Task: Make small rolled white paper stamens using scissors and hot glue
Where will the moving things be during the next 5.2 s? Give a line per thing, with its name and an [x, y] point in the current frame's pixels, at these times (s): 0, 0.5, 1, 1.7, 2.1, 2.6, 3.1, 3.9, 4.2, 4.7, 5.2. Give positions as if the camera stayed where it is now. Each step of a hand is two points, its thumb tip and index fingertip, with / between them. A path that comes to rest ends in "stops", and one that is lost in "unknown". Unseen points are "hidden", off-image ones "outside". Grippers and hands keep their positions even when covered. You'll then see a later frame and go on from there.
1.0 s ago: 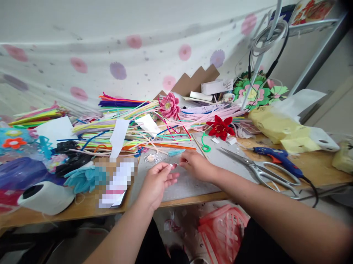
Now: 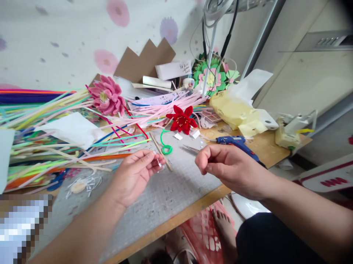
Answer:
blue hot glue gun: [236, 143] [236, 143] [236, 143] [237, 142] [245, 135] [212, 146] [197, 141] [197, 151] [198, 151] [204, 176] [200, 176]
flat white paper strip: [159, 163] [159, 165] [160, 168] [160, 160] [162, 162] [171, 161] [170, 166] [162, 195] stops
thin rolled white paper stamen: hidden hidden hidden hidden hidden hidden hidden hidden [172, 171] [156, 160] [157, 161]
left hand: [157, 153]/[156, 157] [156, 155]/[156, 159] [156, 157]/[159, 160] [153, 155]/[157, 155] [153, 155]/[157, 157] [162, 164]/[165, 165] [165, 166]/[168, 168] [177, 179]/[176, 175] [168, 173]/[168, 176] [154, 163]/[153, 165] [154, 163]/[154, 166]
right hand: [201, 169]/[202, 170] [194, 211]/[195, 214] [194, 195]/[190, 201] [246, 152]/[246, 150] [248, 145]/[249, 145] [193, 166]/[195, 155] [175, 164]/[183, 154] [180, 173]/[183, 163] [179, 169]/[184, 160] [193, 185]/[199, 188] [192, 184]/[197, 186]

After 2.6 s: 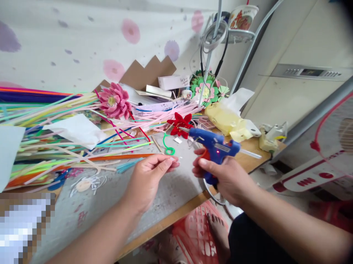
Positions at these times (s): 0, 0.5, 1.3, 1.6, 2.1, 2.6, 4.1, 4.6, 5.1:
blue hot glue gun: [213, 144] [200, 141] [201, 149] [202, 148] [209, 167] [205, 166] [234, 145] [231, 151] [231, 151]
flat white paper strip: [179, 158] [177, 163] [166, 192] stops
thin rolled white paper stamen: hidden hidden hidden [179, 166] [166, 157] [167, 157] [171, 166] [178, 171] [178, 175]
left hand: [173, 159]/[175, 160] [174, 161]/[176, 163] [184, 172]/[182, 171] [176, 168]/[175, 171] [164, 159]/[163, 160] [164, 159]/[164, 162] [171, 164]/[171, 167] [176, 173]/[176, 175] [179, 177]/[179, 178]
right hand: [200, 159]/[199, 152] [183, 159]/[188, 152] [187, 167]/[188, 160] [187, 163]/[189, 157] [198, 176]/[203, 178] [197, 176]/[201, 178] [232, 146]/[239, 150] [181, 179]/[173, 174] [183, 176]/[178, 179]

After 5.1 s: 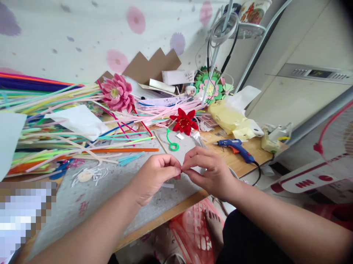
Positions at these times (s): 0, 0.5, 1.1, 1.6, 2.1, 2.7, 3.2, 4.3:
thin rolled white paper stamen: [181, 169] [174, 171] [166, 173] [161, 141] [171, 147] [170, 151] [178, 160] [170, 171]
left hand: [182, 172]/[182, 172] [179, 167]/[178, 170] [179, 161]/[177, 167] [162, 141]/[159, 144] [169, 148]/[164, 147] [171, 151]/[166, 149] [178, 158]/[174, 157] [179, 162]/[176, 165]
right hand: [186, 170]/[181, 173] [187, 169]/[187, 160] [197, 149]/[198, 154] [206, 152]/[208, 160] [208, 161]/[209, 168] [202, 178]/[204, 183] [186, 166]/[184, 155] [199, 163]/[201, 166]

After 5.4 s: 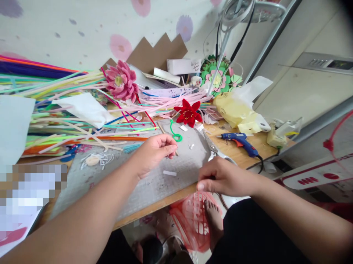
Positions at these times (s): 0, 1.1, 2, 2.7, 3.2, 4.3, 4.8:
blue hot glue gun: [240, 140] [240, 140] [236, 137] [253, 141] [232, 164] [229, 165] [227, 164]
flat white paper strip: [170, 173] [180, 197] [187, 148] [183, 145] [180, 145] [183, 147] [183, 144]
left hand: [179, 148]/[176, 149] [179, 155]/[180, 153] [186, 152]/[182, 156] [180, 148]/[176, 152] stops
right hand: [195, 185]/[204, 191] [190, 196]/[187, 199] [238, 137]/[240, 138] [236, 153]/[235, 148] [218, 167]/[223, 173] [221, 171]/[228, 177] [220, 171]/[228, 176]

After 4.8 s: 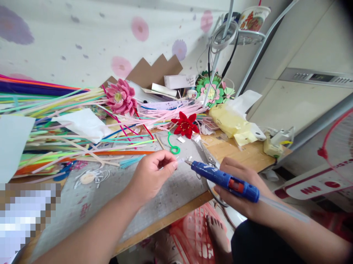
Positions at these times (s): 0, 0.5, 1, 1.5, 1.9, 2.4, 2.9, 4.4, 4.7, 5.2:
blue hot glue gun: [224, 180] [242, 151] stops
flat white paper strip: [180, 161] [179, 165] [179, 171] [180, 165] [177, 161] [178, 162] [182, 168] [185, 176] [184, 172] [182, 167]
thin rolled white paper stamen: hidden hidden hidden hidden hidden hidden hidden [186, 182] [186, 180] [184, 175]
left hand: [177, 163]/[175, 167] [179, 161]/[176, 164] [180, 163]/[177, 166] [181, 166]/[179, 169] [176, 161]/[173, 167] [178, 163]/[175, 167] [179, 167]/[177, 172] [183, 177]/[181, 180] [183, 173]/[179, 177] [180, 167]/[176, 172]
right hand: [219, 187]/[226, 192] [236, 147]/[240, 153] [219, 160]/[215, 158] [181, 164]/[183, 164] [188, 163]/[191, 161] [187, 167]/[190, 163] [185, 171]/[190, 156] [194, 158]/[193, 158] [200, 155]/[203, 151] [206, 154]/[208, 154]

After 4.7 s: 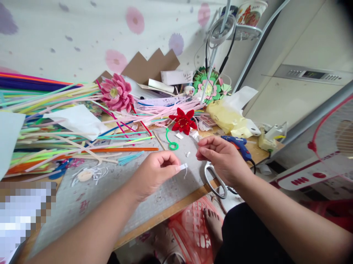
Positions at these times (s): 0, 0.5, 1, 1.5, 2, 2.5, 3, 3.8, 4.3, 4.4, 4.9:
flat white paper strip: [183, 166] [181, 161] [185, 170] stops
left hand: [182, 167]/[178, 171] [178, 162]/[175, 167] [184, 170]/[178, 174] [181, 170]/[178, 174] [183, 173]/[181, 178] stops
right hand: [198, 149]/[201, 146] [204, 148]/[206, 148] [189, 168]/[189, 171] [186, 177]/[186, 173] [184, 178]/[188, 175] [188, 176]/[186, 176] [188, 174]/[187, 176] [185, 175]/[187, 175] [186, 175]/[188, 176] [185, 176]/[187, 175] [192, 175]/[187, 174]

